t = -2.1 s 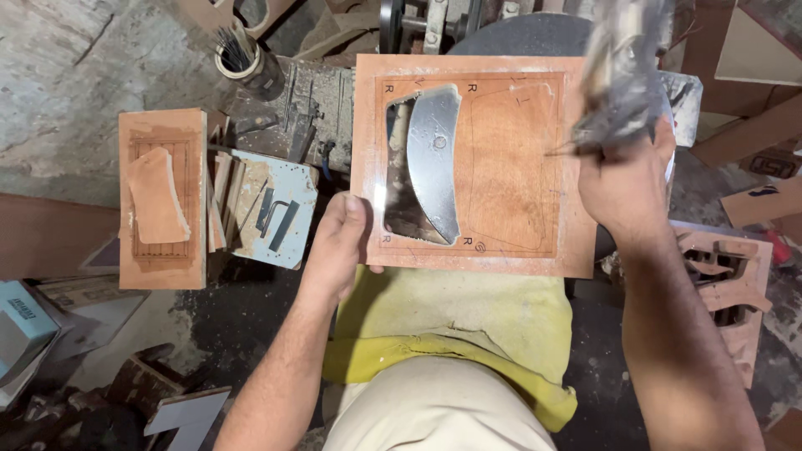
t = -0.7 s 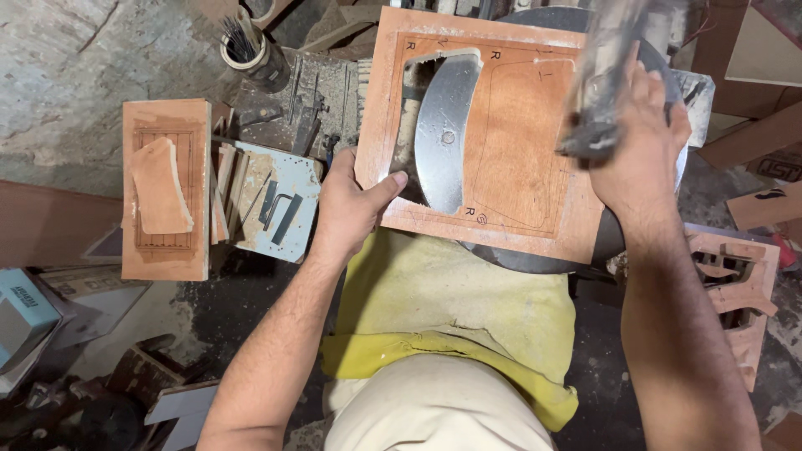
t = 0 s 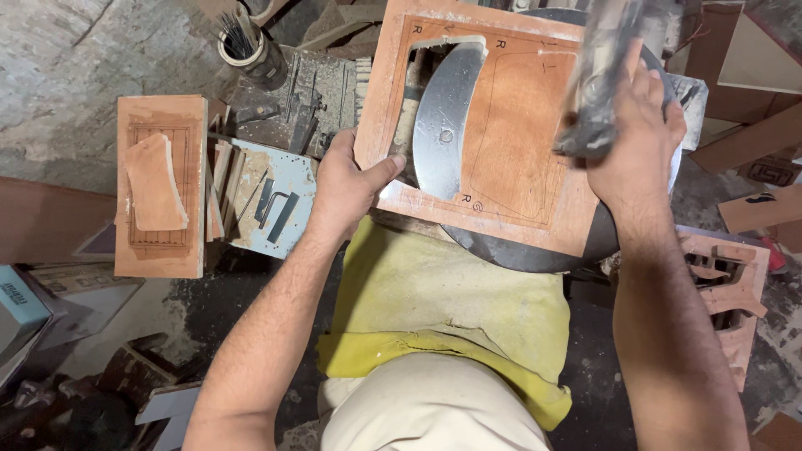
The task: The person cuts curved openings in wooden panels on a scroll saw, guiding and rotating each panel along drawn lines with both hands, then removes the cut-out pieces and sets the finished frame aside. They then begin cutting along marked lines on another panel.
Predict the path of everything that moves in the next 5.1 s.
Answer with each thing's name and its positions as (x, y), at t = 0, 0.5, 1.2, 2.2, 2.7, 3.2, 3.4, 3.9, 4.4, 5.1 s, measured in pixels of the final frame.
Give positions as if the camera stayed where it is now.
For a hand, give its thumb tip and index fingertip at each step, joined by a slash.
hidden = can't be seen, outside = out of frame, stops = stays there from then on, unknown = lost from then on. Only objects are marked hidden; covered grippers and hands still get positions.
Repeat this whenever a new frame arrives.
wooden panel with curved cutout and drawn lines: (486, 123) (487, 118) (489, 109) (490, 96) (491, 87) (499, 74) (502, 69) (507, 62) (504, 53) (502, 53)
left hand: (399, 160)/(379, 145) (400, 149)/(379, 128) (399, 141)/(380, 119) (401, 121)/(382, 103) (402, 108)/(382, 88) (405, 98)/(387, 76) (407, 93)/(388, 72) (411, 83)/(392, 64) (405, 78)/(386, 59) (400, 81)/(382, 61)
right hand: (593, 128)/(615, 94) (584, 128)/(604, 94) (577, 134)/(621, 70) (608, 106)/(605, 81) (604, 81)/(628, 45) (618, 78)/(653, 27) (619, 82)/(656, 28) (627, 65)/(660, 16) (631, 71)/(657, 27) (567, 163)/(578, 133)

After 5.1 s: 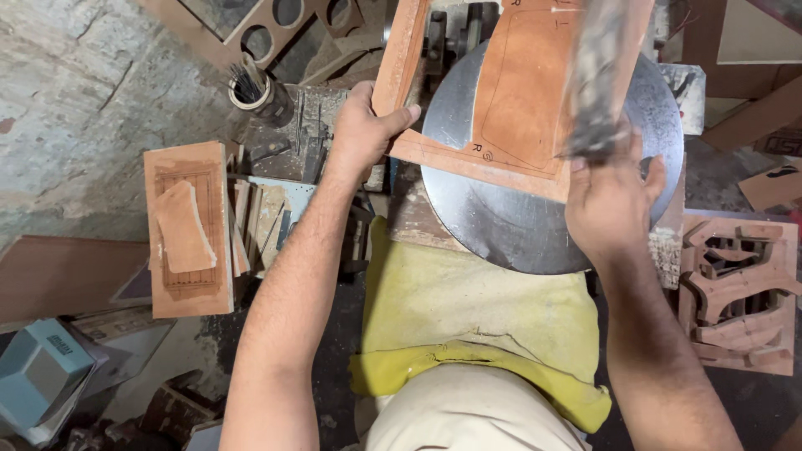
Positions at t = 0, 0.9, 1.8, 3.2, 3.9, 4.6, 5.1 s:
wooden panel with curved cutout and drawn lines: (504, 73) (462, 174) (462, 184) (485, 86) (483, 83) (468, 102) (457, 118)
left hand: (413, 109)/(393, 93) (453, 288)/(459, 290) (471, 297)/(479, 294) (403, 132)/(395, 124) (400, 130)/(394, 123) (396, 171)/(387, 163) (437, 162)/(415, 106)
right hand: (579, 165)/(586, 136) (581, 133)/(634, 85) (575, 127)/(577, 98) (591, 152)/(594, 134) (595, 147)/(603, 100) (582, 148)/(574, 124) (583, 135)/(574, 100)

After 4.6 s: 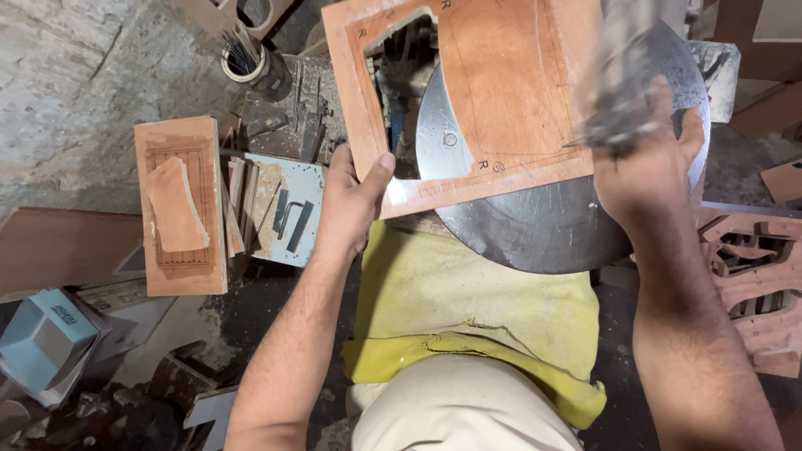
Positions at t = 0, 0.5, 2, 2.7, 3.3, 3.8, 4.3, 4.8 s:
wooden panel with curved cutout and drawn lines: (469, 83) (454, 102) (451, 176) (473, 210) (482, 213) (488, 212) (489, 209) (490, 202)
left hand: (387, 159)/(378, 148) (429, 153)/(405, 89) (535, 132)/(556, 92) (525, 144)/(538, 96) (513, 144)/(512, 74) (393, 257)/(404, 243) (398, 252)/(411, 241) (400, 246)/(414, 237)
right hand: (593, 139)/(586, 111) (595, 125)/(588, 84) (577, 162)/(579, 147) (590, 156)/(596, 101) (596, 147)/(602, 85) (603, 144)/(600, 84) (595, 137)/(592, 107) (604, 136)/(617, 104)

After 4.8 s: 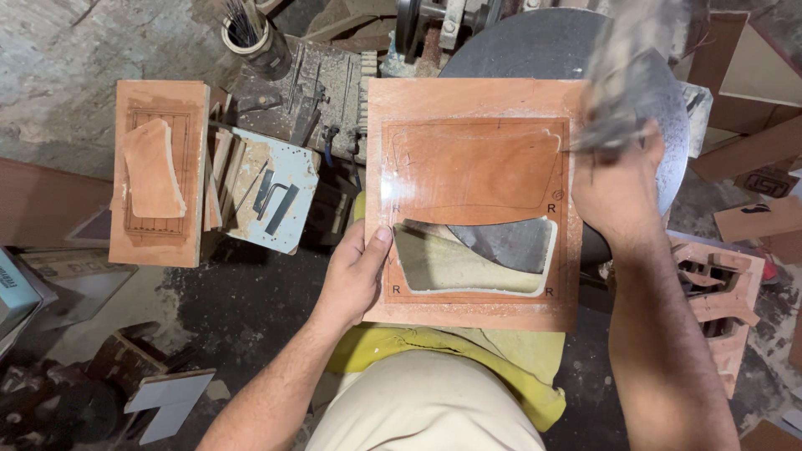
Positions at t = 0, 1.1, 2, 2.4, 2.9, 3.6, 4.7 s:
wooden panel with curved cutout and drawn lines: (475, 200) (478, 193) (479, 181) (479, 177) (479, 172) (480, 165) (485, 162)
left hand: (384, 232)/(397, 226) (387, 224)/(400, 217) (388, 215)/(401, 211) (388, 215)/(401, 211) (391, 212)/(403, 208) (392, 206)/(402, 204) (441, 173)/(426, 115)
right hand: (586, 151)/(599, 124) (581, 147)/(617, 97) (579, 126)/(616, 87) (564, 141)/(604, 70) (568, 146)/(569, 137) (613, 78)/(610, 62) (629, 52)/(637, 40)

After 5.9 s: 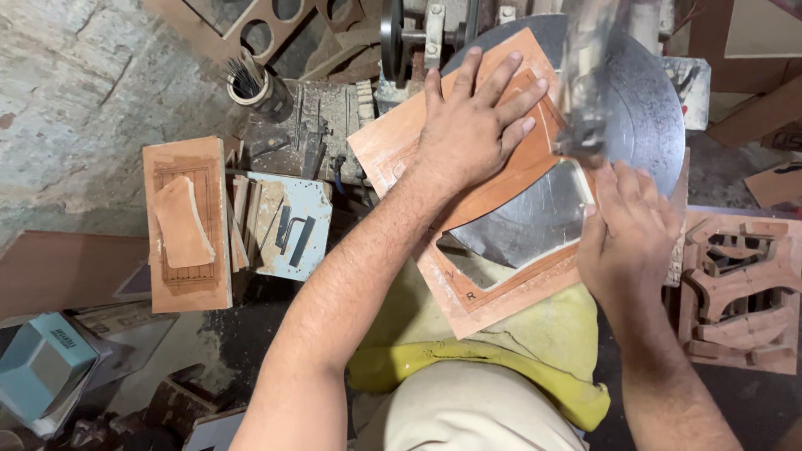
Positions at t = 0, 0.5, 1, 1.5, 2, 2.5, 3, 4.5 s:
wooden panel with curved cutout and drawn lines: (491, 183) (500, 196) (516, 205) (538, 212) (551, 210) (555, 204) (559, 195) (560, 174)
left hand: (529, 123)/(542, 84) (514, 140)/(522, 95) (505, 149)/(511, 104) (500, 168)/(504, 121) (501, 172)/(501, 124) (504, 165)/(505, 123) (505, 151)/(510, 115) (506, 128)/(510, 95)
right hand: (593, 211)/(602, 172) (609, 194)/(603, 161) (615, 182)/(602, 150) (622, 159)/(617, 151) (624, 145)/(605, 131) (632, 137)/(617, 124) (639, 128)/(620, 110) (630, 105)/(621, 82)

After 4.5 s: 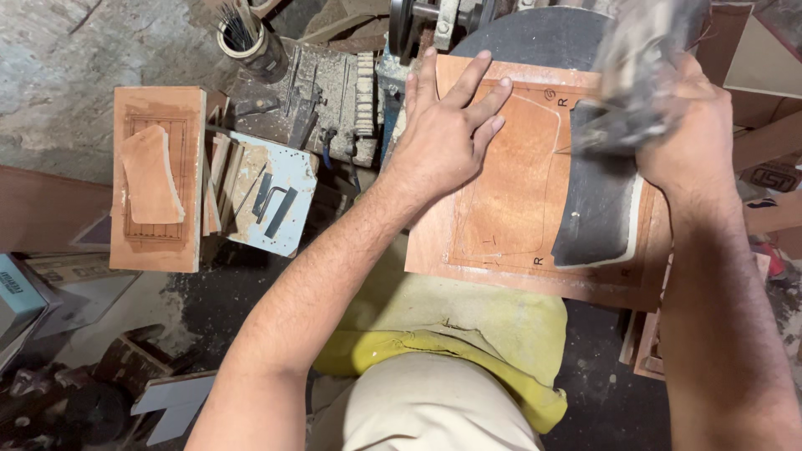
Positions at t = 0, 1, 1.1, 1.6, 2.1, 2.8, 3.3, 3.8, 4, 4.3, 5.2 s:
wooden panel with curved cutout and drawn lines: (546, 178) (550, 165) (551, 162) (552, 156) (554, 147) (558, 136) (556, 129) (555, 126) (555, 125) (557, 130) (563, 117)
left hand: (498, 122)/(507, 88) (499, 106)/(509, 74) (501, 104)/(511, 71) (506, 95)/(516, 62) (513, 84)/(525, 54) (517, 70)/(528, 42) (517, 63)/(529, 32) (513, 58)/(525, 28) (515, 55)/(527, 25) (500, 112)/(507, 70) (488, 158)/(495, 117)
right hand: (626, 116)/(621, 91) (629, 101)/(627, 87) (638, 101)/(635, 89) (637, 103)/(635, 84) (645, 101)/(641, 86) (645, 92)/(647, 76) (653, 91)/(649, 64) (643, 77)/(644, 52) (643, 79)/(644, 52) (659, 91)/(650, 70) (651, 80)/(657, 60)

